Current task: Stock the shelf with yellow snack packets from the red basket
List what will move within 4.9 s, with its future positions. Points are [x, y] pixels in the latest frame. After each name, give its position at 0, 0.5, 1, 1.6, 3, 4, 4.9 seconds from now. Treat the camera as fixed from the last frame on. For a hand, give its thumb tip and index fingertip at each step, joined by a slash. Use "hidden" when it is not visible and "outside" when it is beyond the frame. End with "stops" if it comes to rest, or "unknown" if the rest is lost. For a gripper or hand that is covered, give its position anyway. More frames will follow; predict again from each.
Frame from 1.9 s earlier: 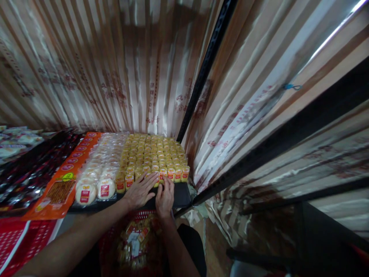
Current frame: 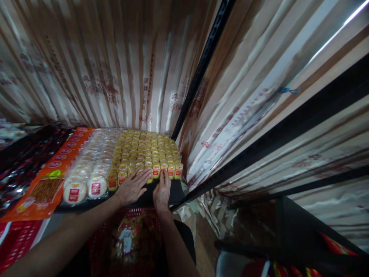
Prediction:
right hand: [162, 184]/[161, 169] [163, 183]/[161, 169] [171, 184]/[170, 170] [172, 182]/[169, 169] [170, 184]/[168, 171] [176, 184]/[178, 169] [176, 182]/[174, 170]

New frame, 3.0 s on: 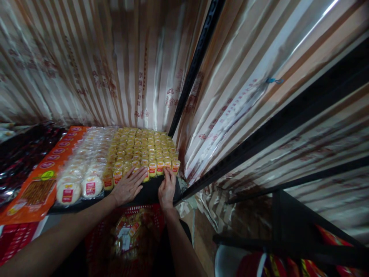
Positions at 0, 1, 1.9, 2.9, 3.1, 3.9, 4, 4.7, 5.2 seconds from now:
left hand: [142, 187]/[149, 174] [143, 187]/[149, 174] [142, 187]/[148, 174] [142, 186]/[148, 174] [142, 186]/[148, 174] [140, 185]/[148, 176] [140, 187]/[147, 177] [137, 192]/[139, 178] [137, 192]/[138, 178]
right hand: [166, 181]/[164, 168] [172, 181]/[175, 166] [172, 179]/[170, 167] [155, 183]/[151, 169] [155, 184]/[150, 171] [146, 188]/[141, 177] [146, 187]/[141, 176] [147, 190]/[141, 174] [145, 191]/[137, 177]

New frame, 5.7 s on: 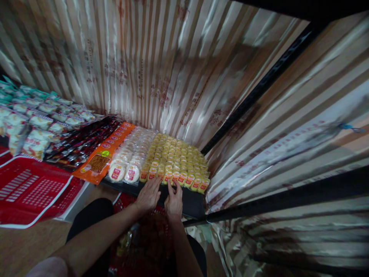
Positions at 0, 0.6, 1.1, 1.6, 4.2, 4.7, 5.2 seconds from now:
left hand: [159, 193]/[162, 182] [157, 193]/[162, 182] [155, 190]/[155, 176] [151, 188]/[151, 173] unknown

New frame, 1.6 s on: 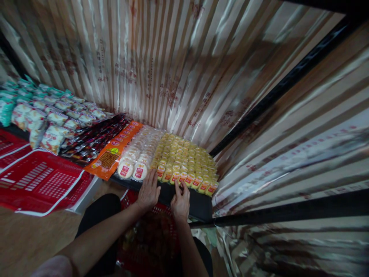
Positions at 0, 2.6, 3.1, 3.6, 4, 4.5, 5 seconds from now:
yellow snack packet with red label: hidden hidden [153, 222] [161, 217] [162, 210] [170, 207] [164, 189]

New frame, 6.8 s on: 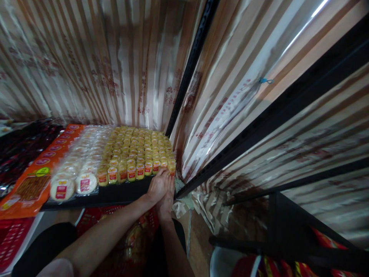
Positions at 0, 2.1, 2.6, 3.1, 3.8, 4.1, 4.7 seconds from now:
yellow snack packet with red label: hidden hidden hidden [123, 226] [137, 201] [148, 192] [162, 174]
left hand: [168, 188]/[177, 179] [114, 233]/[121, 226] [110, 240]/[123, 223] [119, 232]/[126, 225] [132, 195]/[134, 191] [146, 192]/[147, 185] [160, 174]/[162, 167]

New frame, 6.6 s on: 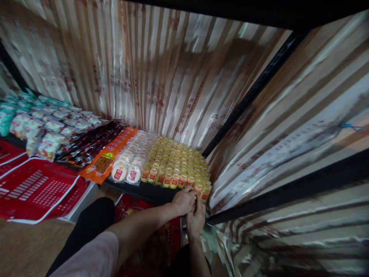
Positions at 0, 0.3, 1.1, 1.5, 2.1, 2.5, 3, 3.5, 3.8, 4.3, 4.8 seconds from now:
left hand: [195, 198]/[199, 197] [185, 206]/[191, 204] [140, 198]/[151, 197] [144, 190]/[154, 190] [111, 166]/[120, 165] [121, 140]/[127, 139] unknown
right hand: [192, 203]/[195, 195] [186, 208]/[188, 200] [149, 201]/[151, 193] [153, 200]/[156, 193] [138, 178]/[142, 174] [140, 160]/[142, 158] [148, 131]/[145, 131] [150, 128]/[147, 129] [149, 131]/[147, 133] [149, 131]/[147, 131] [149, 130]/[148, 130]

